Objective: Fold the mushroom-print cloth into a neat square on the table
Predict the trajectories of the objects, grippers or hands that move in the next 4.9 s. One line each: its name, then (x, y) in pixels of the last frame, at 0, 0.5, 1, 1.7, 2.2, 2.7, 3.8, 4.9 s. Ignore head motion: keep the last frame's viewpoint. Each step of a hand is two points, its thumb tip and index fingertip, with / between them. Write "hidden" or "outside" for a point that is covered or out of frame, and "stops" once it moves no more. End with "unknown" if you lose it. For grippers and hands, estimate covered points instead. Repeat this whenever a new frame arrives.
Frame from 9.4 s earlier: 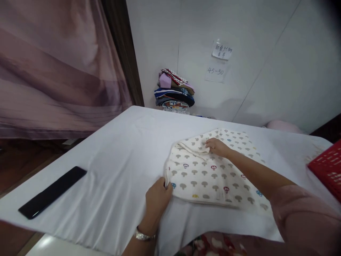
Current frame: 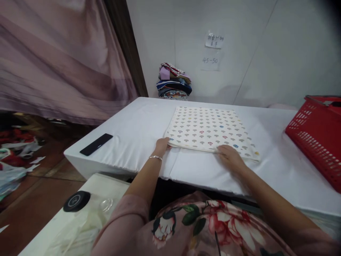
right hand: (220, 153)/(217, 148) (204, 150)/(201, 148) (205, 148)/(202, 148) (205, 149)/(202, 148) (205, 146)/(202, 146) (206, 148)/(203, 150) (202, 149)/(200, 147) (202, 148)/(201, 154)

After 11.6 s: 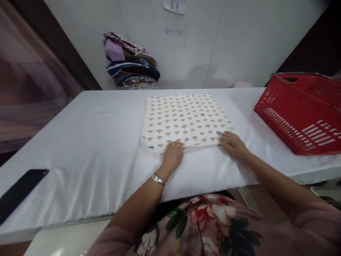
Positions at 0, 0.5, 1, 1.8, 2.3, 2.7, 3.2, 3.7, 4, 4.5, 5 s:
mushroom-print cloth: (183, 119) (191, 122) (192, 122) (186, 120) (186, 120) (186, 120) (188, 119) (190, 120) stops
left hand: (182, 152)/(185, 152) (183, 152)/(185, 151) (182, 152)/(185, 150) (182, 150)/(186, 146) (183, 150)/(186, 147) (200, 148)/(201, 144) (205, 142)/(205, 141) (207, 144)/(207, 145) (208, 142)/(207, 145) (211, 146)/(210, 148) (211, 145)/(211, 146)
right hand: (223, 142)/(219, 137) (196, 148)/(191, 146) (196, 148)/(192, 147) (239, 143)/(236, 136) (240, 140)/(234, 136) (232, 139)/(228, 134) (225, 141)/(222, 139) (216, 139)/(213, 138) (216, 139)/(213, 138) (217, 140)/(213, 139) (217, 144)/(213, 141)

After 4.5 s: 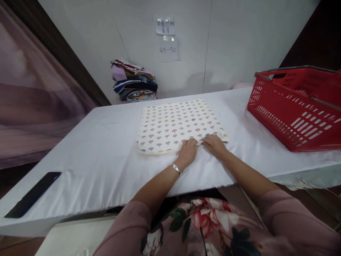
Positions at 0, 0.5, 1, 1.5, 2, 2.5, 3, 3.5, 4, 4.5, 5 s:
right hand: (203, 142)/(201, 141) (204, 145)/(200, 143) (204, 144)/(199, 144) (204, 145)/(199, 144) (206, 146)/(201, 144) (229, 143)/(223, 139) (228, 144)/(225, 136) (231, 143)/(226, 138) (211, 130)/(207, 124) (205, 122)/(206, 117) (197, 112)/(199, 109)

